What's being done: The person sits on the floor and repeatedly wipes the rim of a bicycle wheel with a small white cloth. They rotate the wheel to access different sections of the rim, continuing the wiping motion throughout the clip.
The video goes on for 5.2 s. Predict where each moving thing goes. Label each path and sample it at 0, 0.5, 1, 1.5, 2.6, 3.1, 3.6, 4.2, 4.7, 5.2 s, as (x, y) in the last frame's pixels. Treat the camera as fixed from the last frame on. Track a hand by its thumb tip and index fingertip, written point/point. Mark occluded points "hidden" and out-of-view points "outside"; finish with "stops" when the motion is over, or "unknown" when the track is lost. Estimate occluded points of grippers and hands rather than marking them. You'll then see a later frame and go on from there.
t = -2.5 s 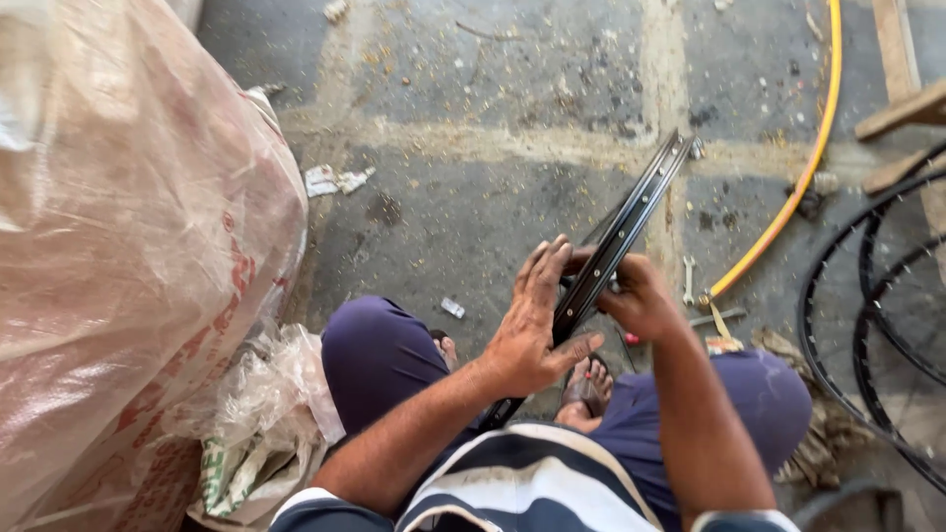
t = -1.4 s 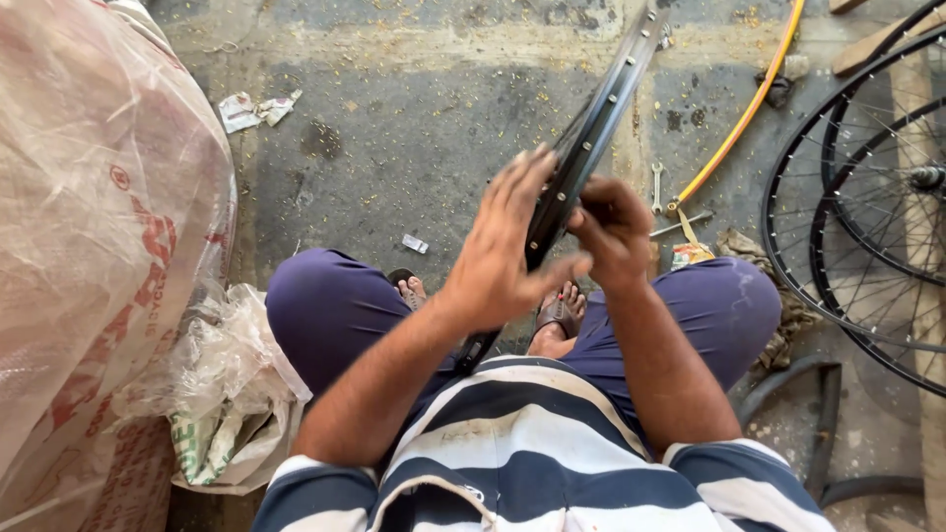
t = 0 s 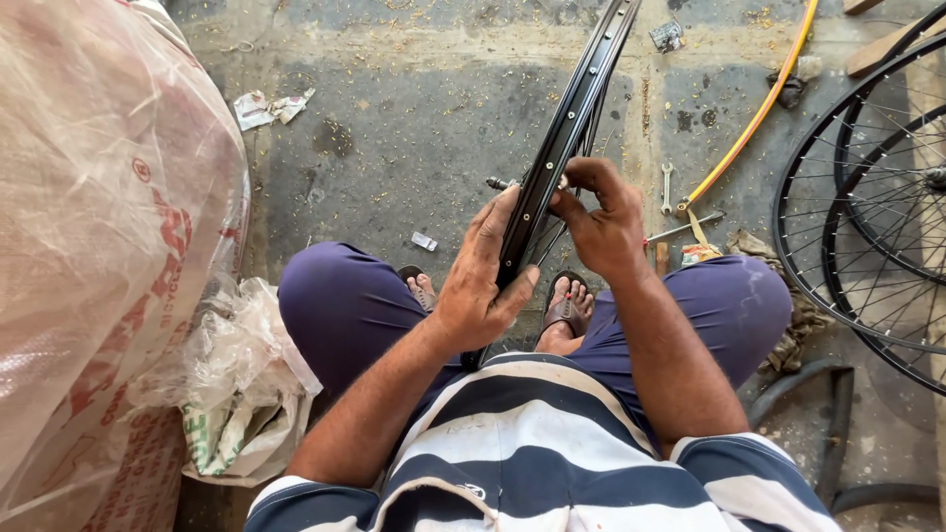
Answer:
black spoked bicycle wheel: (544, 183) (549, 193) (548, 192) (553, 192) (574, 190) (574, 189) (586, 195) (586, 198) (578, 196) (575, 191)
small silver spoke key: (563, 182) (565, 175) (565, 188) (576, 207) hidden hidden hidden (577, 208) (585, 214) (592, 219)
left hand: (530, 273)/(506, 192) (528, 279)/(507, 199) (527, 284)/(513, 202) (533, 284)/(519, 205) (540, 295)/(532, 219) (540, 296)/(530, 223) (543, 310)/(547, 240) (546, 305)/(548, 237) (537, 307)/(538, 234) (564, 259)/(566, 202)
right hand: (550, 195)/(562, 173) (558, 187)/(550, 165) (538, 192)/(552, 168) (544, 180)/(574, 186) (538, 189)/(543, 168) (543, 201)/(583, 213) (618, 235)/(570, 209) (554, 204)/(567, 174) (563, 222)/(571, 196) (568, 215)/(580, 196)

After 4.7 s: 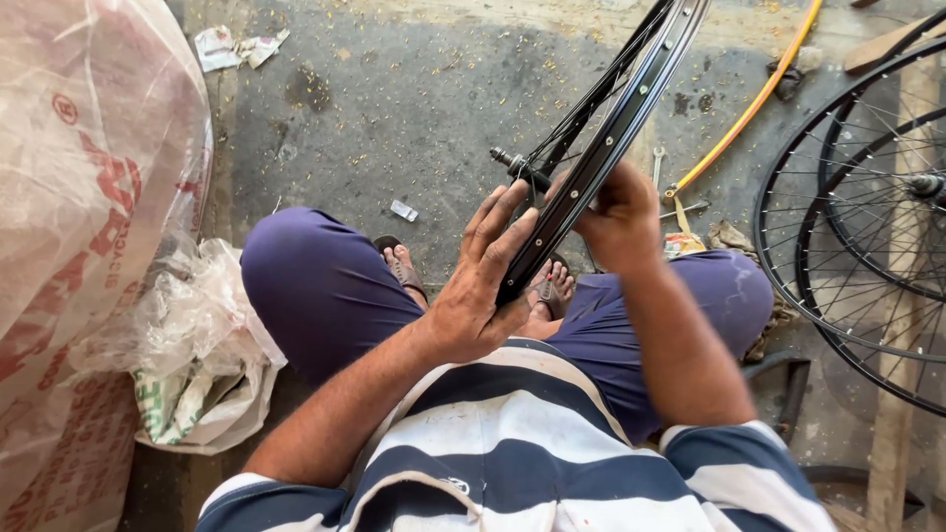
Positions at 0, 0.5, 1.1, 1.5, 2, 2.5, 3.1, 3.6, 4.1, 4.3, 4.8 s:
black spoked bicycle wheel: (573, 177) (571, 172) (571, 179) (567, 173) (570, 176) (571, 178) (575, 181) (564, 185) (556, 184) (565, 187) (563, 181)
small silver spoke key: (579, 197) (585, 203) (588, 206) (590, 207) (592, 209) (570, 230) hidden hidden hidden (598, 199) hidden
left hand: (520, 293)/(529, 216) (554, 245)/(562, 184) (552, 257)/(528, 194) (555, 259)/(525, 183) (556, 258)/(530, 185) (558, 260)/(557, 197) (600, 211)/(597, 89) (538, 268)/(542, 173) (542, 267)/(545, 172) (549, 272)/(552, 173) (563, 265)/(553, 170)
right hand: (554, 204)/(565, 177) (560, 197)/(575, 177) (580, 198)/(552, 169) (562, 226)/(552, 175) (564, 202)/(570, 189) (563, 230)/(558, 170) (569, 186)/(554, 172) (589, 198)/(602, 176) (566, 187)/(574, 141) (566, 164)/(586, 167) (608, 183)/(588, 171)

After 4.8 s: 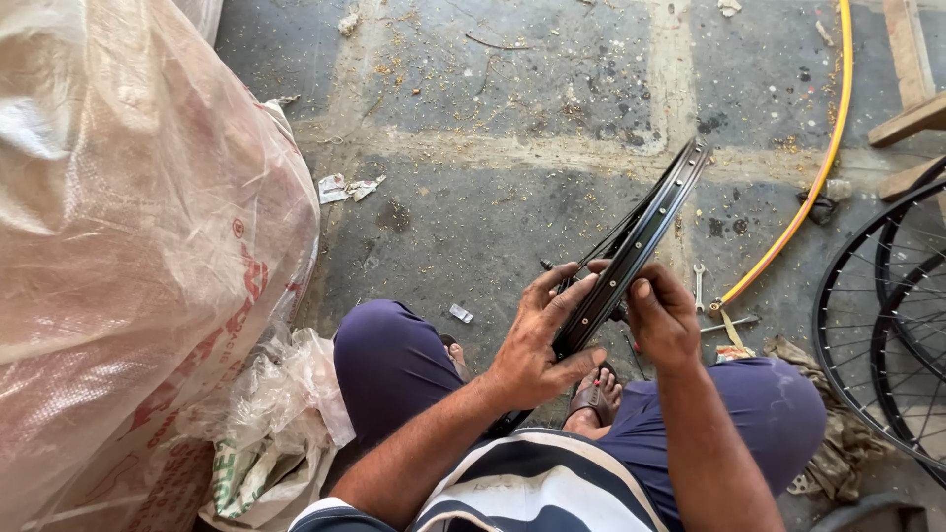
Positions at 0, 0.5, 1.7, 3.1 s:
left hand: (602, 358)/(588, 278) (594, 374)/(587, 298) (621, 319)/(602, 227) (597, 370)/(587, 296)
right hand: (639, 291)/(621, 281) (613, 317)/(618, 279) (625, 295)/(628, 285) (605, 304)/(630, 278)

